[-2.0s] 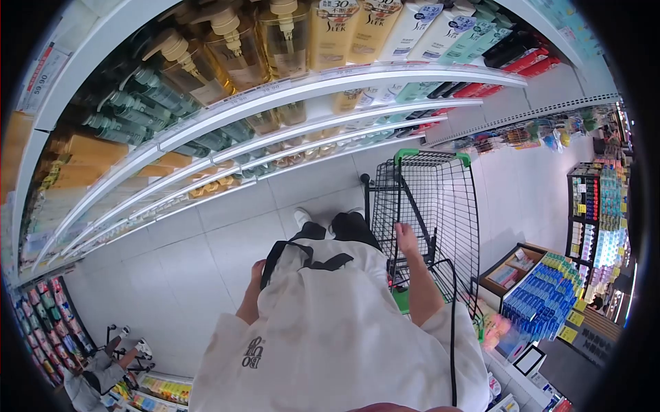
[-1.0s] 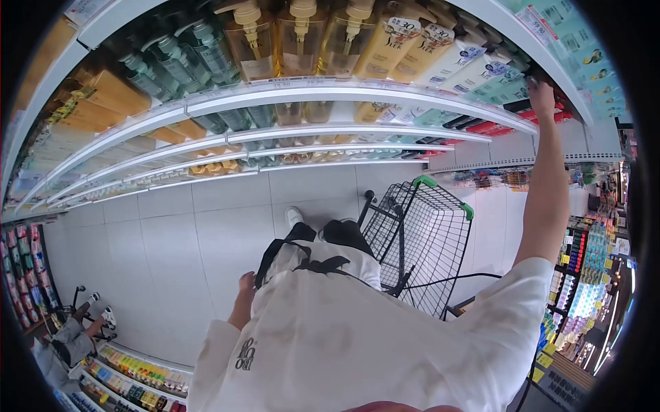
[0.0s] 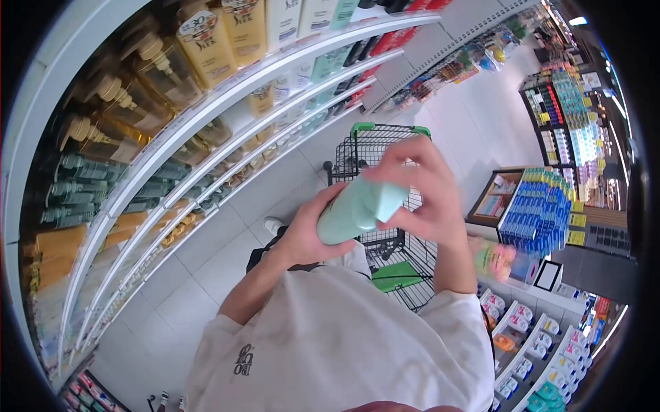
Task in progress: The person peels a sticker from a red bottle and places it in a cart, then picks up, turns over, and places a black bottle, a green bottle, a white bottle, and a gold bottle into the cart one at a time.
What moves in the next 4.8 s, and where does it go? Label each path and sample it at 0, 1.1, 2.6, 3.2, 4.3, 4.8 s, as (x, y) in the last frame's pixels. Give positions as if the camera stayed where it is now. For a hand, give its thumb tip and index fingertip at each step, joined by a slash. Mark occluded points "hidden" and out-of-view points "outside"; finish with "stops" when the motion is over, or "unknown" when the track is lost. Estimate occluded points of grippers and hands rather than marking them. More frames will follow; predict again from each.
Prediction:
mint green pump bottle: (356, 209) (353, 228) (353, 265) (382, 284) (406, 300) (408, 300)
left hand: (352, 249)/(345, 186) (346, 277)/(362, 220) (343, 314)/(375, 285) (389, 328)/(369, 295) (402, 341)/(411, 307) (403, 341)/(417, 315)
right hand: (385, 204)/(379, 162) (350, 204)/(352, 209) (354, 227)/(355, 218) (402, 299)/(369, 270) (446, 298)/(393, 284) (446, 293)/(397, 283)

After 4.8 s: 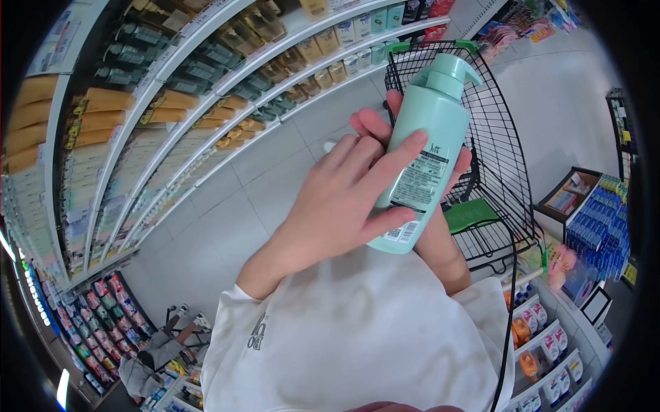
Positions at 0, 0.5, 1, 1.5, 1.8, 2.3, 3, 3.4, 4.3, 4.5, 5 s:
mint green pump bottle: (423, 160) (427, 167) (428, 166) (426, 165) (424, 167) (419, 168) (402, 172) (393, 172) (291, 178) (253, 186) (197, 205)
left hand: (399, 216)/(415, 142) (412, 218)/(422, 146) (415, 219)/(417, 132) (414, 214)/(427, 133) (414, 213)/(425, 138) (407, 212)/(413, 142) (394, 223)/(386, 138) (385, 221)/(372, 141) (282, 214)/(271, 159) (246, 218)/(232, 175) (199, 232)/(182, 192)
right hand: (478, 150)/(389, 93) (481, 156)/(395, 97) (478, 153)/(396, 99) (474, 148)/(398, 101) (473, 151)/(391, 102) (469, 145)/(384, 106) (454, 149)/(362, 112) (441, 146)/(351, 120) (349, 146)/(261, 133) (297, 156)/(231, 144) (208, 190)/(194, 167)

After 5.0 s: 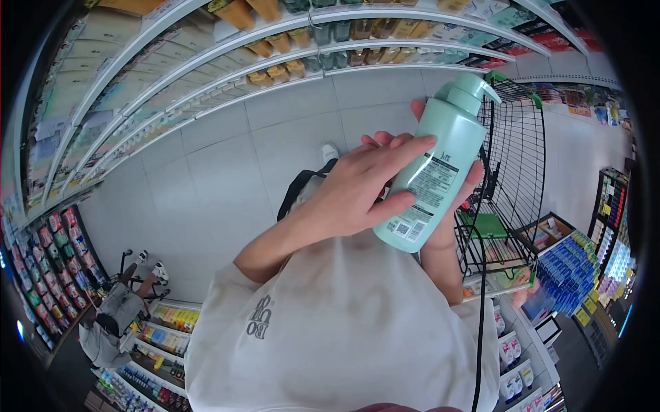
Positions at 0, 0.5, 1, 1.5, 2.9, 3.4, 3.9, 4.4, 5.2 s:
mint green pump bottle: (434, 167) (409, 172) (401, 174) (416, 151) (509, 147) (484, 140) (391, 139) (354, 129) (400, 177)
black wire shopping cart with green trim: (499, 180) (499, 180) (499, 180) (499, 180) (499, 180) (492, 171) (473, 168) (455, 160) (451, 159)
left hand: (406, 201)/(425, 140) (369, 204)/(388, 147) (359, 201)/(375, 148) (404, 205)/(410, 131) (530, 152)/(525, 163) (500, 145)/(504, 153) (382, 155)/(419, 155) (335, 163)/(387, 149) (376, 204)/(397, 169)
right hand: (491, 168)/(412, 107) (460, 176)/(398, 109) (444, 174)/(393, 117) (431, 156)/(451, 129) (511, 130)/(506, 124) (479, 147)/(477, 150) (453, 149)/(452, 150) (425, 149)/(427, 154) (483, 138)/(454, 107)

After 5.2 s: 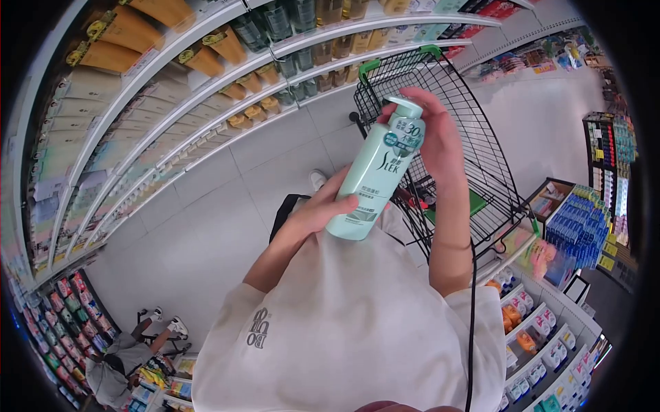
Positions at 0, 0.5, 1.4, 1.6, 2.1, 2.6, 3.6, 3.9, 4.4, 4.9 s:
mint green pump bottle: (376, 173) (399, 167) (434, 181) (441, 175) (433, 186) (415, 207) (437, 191) stops
left hand: (356, 199)/(372, 168) (390, 206)/(383, 164) (428, 176)/(446, 143) (428, 163)/(431, 135) (396, 161)/(399, 143) (403, 171)/(399, 144) (385, 168)/(394, 144) (384, 171)/(395, 146) (387, 145)/(401, 126) (402, 136)/(412, 117)
right hand: (435, 109)/(403, 93) (417, 150)/(425, 131) (477, 175)/(482, 151) (488, 161)/(497, 152) (455, 171)/(461, 176) (440, 187)/(436, 199) (421, 172)/(419, 174) (402, 169)/(407, 171) (406, 161)/(411, 165) (447, 78)/(445, 81)

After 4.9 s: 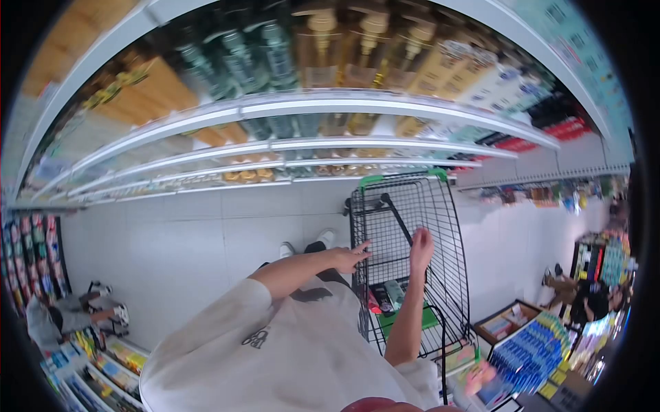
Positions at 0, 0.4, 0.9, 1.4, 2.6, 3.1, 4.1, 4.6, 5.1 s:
white pump bottle: (502, 94) (502, 94) (491, 87) (507, 94) (521, 156) (391, 296) (301, 356) (278, 333) (281, 327)
left hand: (352, 273)/(371, 256) (353, 270)/(371, 253) (355, 270)/(370, 253) (356, 269)/(369, 253) (354, 270)/(369, 254) (373, 265)/(391, 267) (243, 349)/(293, 347) (204, 335)/(253, 370) (231, 332)/(267, 367)
right hand: (418, 232)/(417, 232) (514, 112)/(520, 101) (507, 64)/(514, 60) (525, 72)/(528, 74) (553, 162)/(558, 152) (411, 310)/(417, 309) outside/(262, 359) (270, 407)/(235, 334) (276, 383)/(255, 329)

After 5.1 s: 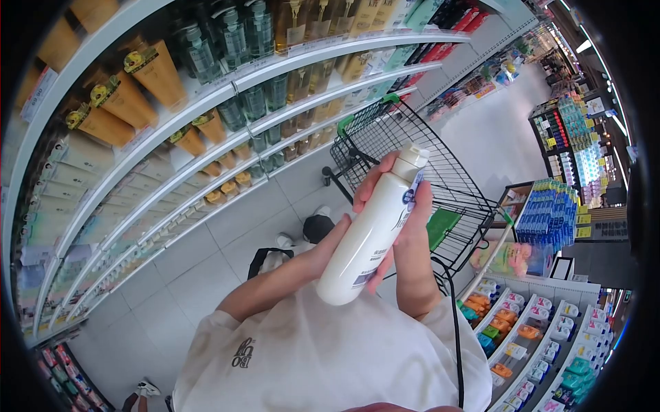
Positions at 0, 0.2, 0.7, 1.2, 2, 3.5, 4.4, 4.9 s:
white pump bottle: (369, 232) (378, 241) (373, 259) (402, 243) (459, 268) (437, 271) (440, 263) (438, 262)
left hand: (354, 211)/(399, 241) (341, 223)/(411, 251) (351, 235)/(393, 275) (383, 222)/(419, 242) (440, 259)/(462, 283) (407, 262)/(431, 265) (412, 258)/(429, 257) (412, 257)/(427, 256)
right hand: (437, 184)/(382, 167) (445, 200)/(393, 177) (439, 215)/(385, 200) (460, 189)/(417, 187) (495, 247)/(463, 224) (473, 262)/(434, 239) (474, 257)/(433, 232) (472, 248)/(439, 231)

